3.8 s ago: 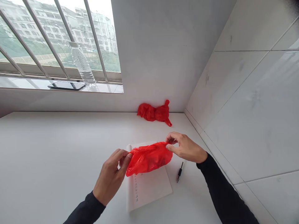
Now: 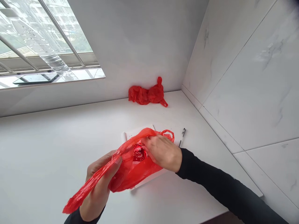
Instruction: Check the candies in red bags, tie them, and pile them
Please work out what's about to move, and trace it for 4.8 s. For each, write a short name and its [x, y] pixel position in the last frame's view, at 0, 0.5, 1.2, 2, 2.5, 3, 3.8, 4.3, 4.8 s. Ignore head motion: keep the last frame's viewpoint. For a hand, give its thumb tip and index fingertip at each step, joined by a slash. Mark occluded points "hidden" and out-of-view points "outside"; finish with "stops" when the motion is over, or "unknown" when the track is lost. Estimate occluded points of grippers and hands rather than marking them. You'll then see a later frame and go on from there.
red plastic candy bag: [136, 163] [137, 163] [136, 160] [134, 160] [136, 161] [140, 164] [147, 162] [144, 157] [152, 177]
red candy packet with white edges: [138, 153] [138, 161] [136, 154] [134, 159] hidden hidden hidden hidden hidden
left hand: [122, 156]/[126, 163] [125, 155]/[130, 154] [118, 151]/[120, 140] [116, 154]/[120, 155] [122, 158]/[119, 171] [124, 160]/[119, 176] [135, 166]/[139, 150] [104, 150]/[112, 148] [171, 183]/[166, 174]
right hand: [147, 148]/[146, 151] [141, 163]/[139, 155] [135, 158]/[140, 148] [141, 154]/[136, 145] [154, 153]/[145, 153] unknown

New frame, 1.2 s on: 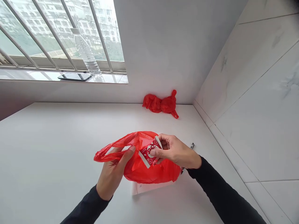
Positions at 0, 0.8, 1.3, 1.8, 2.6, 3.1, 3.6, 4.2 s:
red plastic candy bag: [149, 159] [145, 159] [146, 161] [152, 163] [158, 164] [158, 157] [174, 171] [156, 184]
red candy packet with white edges: [150, 152] [144, 159] hidden hidden hidden hidden hidden hidden
left hand: [135, 146]/[136, 137] [133, 149]/[134, 151] [136, 154]/[132, 165] [138, 156]/[132, 170] [148, 164]/[152, 150] [126, 141]/[130, 142] [189, 183]/[184, 175] [154, 145]/[158, 154]
right hand: [150, 156]/[153, 148] [151, 155]/[148, 146] [162, 158]/[153, 156] unknown

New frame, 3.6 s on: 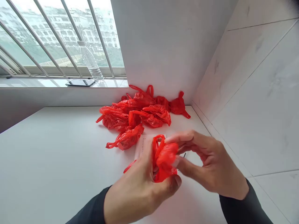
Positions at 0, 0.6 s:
red plastic candy bag: [164, 161] [150, 172]
left hand: [176, 171]/[173, 165] [148, 140]/[152, 149]
right hand: [171, 162]/[167, 147] [169, 158]/[167, 159]

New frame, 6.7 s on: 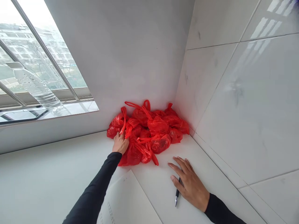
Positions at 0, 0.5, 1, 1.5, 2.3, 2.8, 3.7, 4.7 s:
red plastic candy bag: hidden [132, 158] [132, 158] [132, 158] [114, 194] outside outside outside
right hand: [173, 176]/[168, 164] [174, 173]/[169, 164] [170, 168]/[166, 163] [152, 165]/[150, 159] [135, 179]/[134, 179] [126, 208]/[130, 202] [160, 177]/[160, 164] outside

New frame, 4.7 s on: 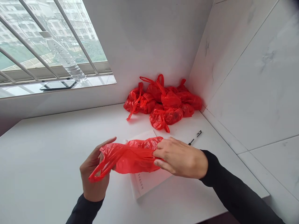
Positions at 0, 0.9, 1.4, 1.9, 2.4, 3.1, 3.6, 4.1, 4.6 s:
red plastic candy bag: [136, 157] [139, 155] [142, 153] [141, 157] [136, 155] [136, 156] [140, 157] [141, 156] [138, 158]
red and gold foil candy packet: hidden hidden hidden hidden [140, 143] [137, 151] [140, 152] [148, 140] hidden
left hand: [112, 151]/[116, 144] [126, 154]/[120, 152] [122, 150]/[121, 148] [114, 145]/[121, 156] [112, 149]/[109, 147] [127, 148]/[112, 131] [133, 149]/[122, 133] [122, 151]/[121, 139] [124, 153]/[122, 142]
right hand: [155, 160]/[163, 164] [158, 162]/[147, 162] [155, 157]/[149, 142] [160, 154]/[156, 151] [147, 155]/[144, 151] [146, 147]/[158, 152] [147, 150]/[158, 155] [158, 138]/[164, 146] [151, 152]/[139, 141]

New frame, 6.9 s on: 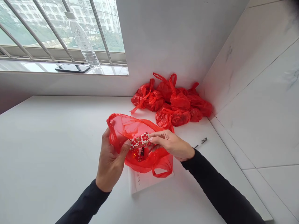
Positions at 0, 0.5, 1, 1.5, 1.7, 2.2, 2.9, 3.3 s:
red plastic candy bag: [140, 146] [141, 148] [141, 153] [147, 154] [147, 152] [145, 149] stops
red and white floral candy: [140, 141] [151, 135] [149, 145] hidden hidden hidden hidden hidden
small candy with round white label: hidden hidden hidden hidden [153, 142] [141, 146] stops
left hand: [131, 142]/[113, 122] [133, 145]/[127, 137] [120, 142]/[127, 150] [135, 146]/[135, 161] [133, 143]/[139, 143] [140, 144]/[136, 130] [137, 143]/[130, 127] [136, 143]/[130, 127]
right hand: [149, 141]/[143, 147] [157, 133]/[158, 140] [158, 141]/[153, 139] [161, 143]/[160, 144] [157, 143]/[149, 142] [149, 143]/[141, 143] [147, 147]/[146, 145] [150, 146]/[146, 143]

